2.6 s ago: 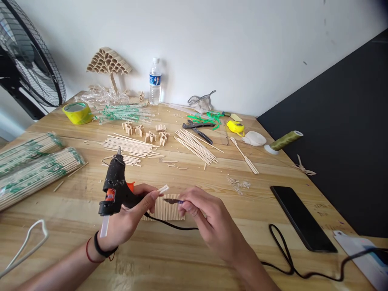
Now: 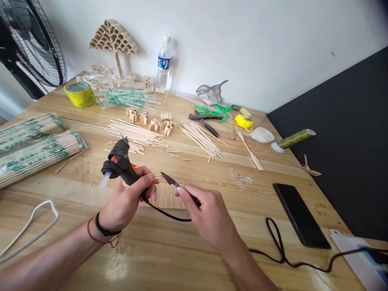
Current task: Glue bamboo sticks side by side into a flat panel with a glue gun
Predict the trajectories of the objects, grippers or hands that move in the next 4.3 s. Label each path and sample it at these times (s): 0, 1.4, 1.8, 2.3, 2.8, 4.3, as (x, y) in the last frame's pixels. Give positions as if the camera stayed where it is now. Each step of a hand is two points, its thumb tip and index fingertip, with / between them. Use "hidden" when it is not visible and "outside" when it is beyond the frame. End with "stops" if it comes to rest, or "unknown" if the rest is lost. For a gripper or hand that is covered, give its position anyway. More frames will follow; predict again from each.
black and orange glue gun: (119, 161) (119, 159) (124, 160) (123, 160) (122, 160) (139, 171)
purple-handled craft knife: (179, 188) (186, 186) (190, 183) (188, 184) (187, 186) (218, 183)
short pale stick piece: (157, 177) (159, 177) (161, 178) (161, 180) (162, 180) (173, 196)
left hand: (155, 173)/(151, 188) (155, 172)/(151, 184) (158, 174)/(154, 188) (157, 175)/(152, 188) (159, 177)/(150, 189) (169, 194)/(163, 205)
right hand: (179, 188)/(177, 202) (188, 186)/(201, 203) (190, 183)/(192, 199) (188, 184)/(183, 192) (187, 184)/(182, 196) (204, 179)/(202, 188)

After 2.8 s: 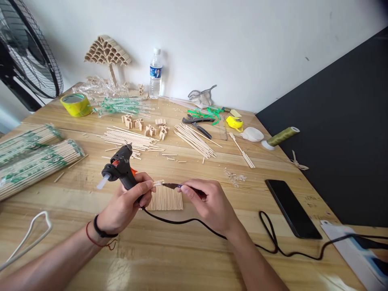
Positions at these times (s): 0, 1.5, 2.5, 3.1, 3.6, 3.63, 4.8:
black and orange glue gun: (120, 166) (136, 176) (137, 174) (131, 171) (131, 172) (131, 172) (124, 171)
purple-handled craft knife: (182, 188) (209, 182) (242, 166) (188, 186) (188, 189) (188, 190) (198, 178)
short pale stick piece: (158, 183) (169, 198) (170, 194) (164, 186) (163, 191) (163, 191) (164, 187)
left hand: (155, 180)/(147, 192) (165, 196)/(161, 207) (165, 193)/(159, 204) (159, 186)/(159, 197) (159, 189)/(156, 197) (159, 189)/(156, 198) (156, 186)/(156, 197)
right hand: (181, 186)/(179, 197) (197, 179)/(196, 188) (236, 166)/(228, 169) (187, 187)/(179, 185) (189, 188)/(182, 189) (189, 188)/(182, 189) (196, 180)/(189, 178)

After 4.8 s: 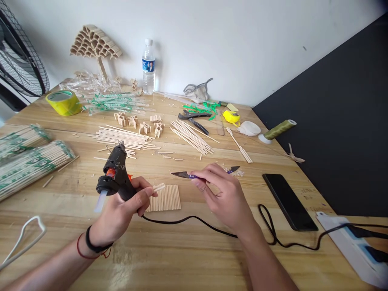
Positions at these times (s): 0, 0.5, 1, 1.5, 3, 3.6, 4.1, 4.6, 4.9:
black and orange glue gun: (116, 173) (135, 187) (145, 190) (148, 191) (139, 198) (141, 197) (141, 197) (140, 195) (138, 196)
purple-handled craft knife: (195, 177) (201, 196) (250, 169) (245, 169) (160, 205) (162, 204) (160, 208) (166, 197) (163, 206)
short pale stick piece: (159, 188) (181, 197) hidden hidden hidden hidden hidden hidden hidden
left hand: (151, 188)/(151, 198) (166, 207)/(168, 214) (169, 215)/(157, 228) (169, 217)/(160, 227) (154, 235)/(145, 235) (154, 237)/(146, 235) (157, 234)/(147, 234) (154, 233)/(144, 229) (153, 232)/(144, 231)
right hand: (192, 180)/(186, 178) (195, 190)/(185, 194) (243, 169)/(238, 170) (231, 169)/(226, 172) (161, 206)/(164, 222) (162, 204)/(166, 221) (162, 208)/(163, 225) (168, 197)/(169, 215) (167, 204)/(167, 223)

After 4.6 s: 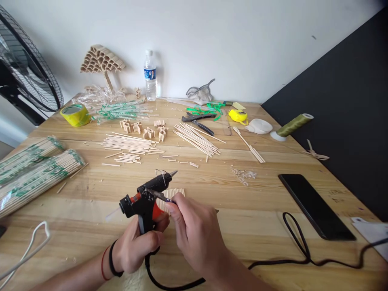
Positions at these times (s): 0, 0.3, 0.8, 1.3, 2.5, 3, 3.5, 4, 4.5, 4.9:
black and orange glue gun: (145, 199) (143, 201) (140, 211) (140, 214) (144, 210) (162, 226) (160, 215) (165, 220) (165, 228) (168, 232)
purple-handled craft knife: (170, 201) (166, 210) (169, 215) (173, 206) (190, 186) (213, 209) (212, 212) (191, 202) (192, 203) (195, 191)
left hand: (159, 238)/(149, 235) (158, 237)/(150, 236) (161, 245)/(152, 246) (161, 249)/(150, 247) (158, 245)/(147, 241) (164, 247)/(149, 241) (161, 238)/(148, 236) (163, 227)/(154, 234) (164, 245)/(152, 244) (163, 239)/(154, 246)
right hand: (171, 201)/(174, 219) (170, 208)/(171, 228) (171, 212)/(171, 232) (173, 212)/(172, 232) (195, 192)/(197, 213) (196, 207)/(187, 197) (198, 215)/(190, 210) (197, 202)/(191, 212) (194, 201)/(184, 204) (201, 194)/(191, 196)

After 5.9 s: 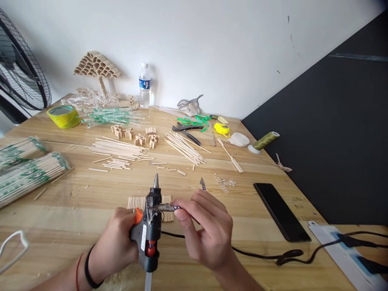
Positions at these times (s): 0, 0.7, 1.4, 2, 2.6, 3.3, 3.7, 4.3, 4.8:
black and orange glue gun: (151, 226) (152, 220) (152, 229) (139, 233) (137, 186) (139, 202) (141, 200) (140, 198) (138, 198)
purple-handled craft knife: (176, 209) (174, 203) (178, 205) (181, 199) (182, 185) (169, 199) (172, 196) (169, 198) (168, 201)
left hand: (143, 231)/(138, 244) (142, 224)/(136, 242) (143, 235)/(138, 247) (151, 237)/(138, 245) (154, 209)/(152, 215) (163, 235)/(161, 246) (164, 227)/(161, 246) (163, 218)/(155, 235) (157, 213)/(154, 223)
right hand: (179, 209)/(172, 209) (180, 203)/(171, 203) (182, 205)/(172, 207) (185, 200)/(176, 200) (184, 190)/(177, 194) (172, 200)/(165, 205) (177, 198)/(168, 197) (175, 201)/(167, 200) (172, 204)/(164, 202)

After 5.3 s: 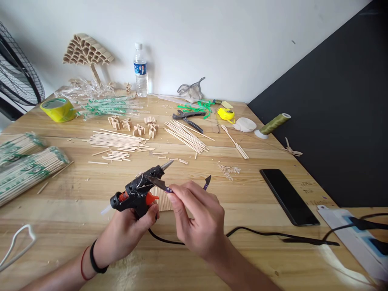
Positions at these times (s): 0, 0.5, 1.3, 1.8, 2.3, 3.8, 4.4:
purple-handled craft knife: (170, 190) (171, 186) (174, 186) (175, 185) (187, 179) (193, 169) (167, 193)
left hand: (158, 205)/(154, 217) (158, 204)/(154, 218) (157, 209)/(153, 223) (156, 210)/(153, 223) (155, 206)/(153, 223) (154, 204)/(152, 219) (154, 218)/(149, 233)
right hand: (174, 193)/(165, 192) (176, 190)/(164, 188) (178, 191)/(168, 188) (178, 190)/(169, 188) (191, 186)/(180, 186) (195, 179)/(183, 174) (171, 195)/(162, 195)

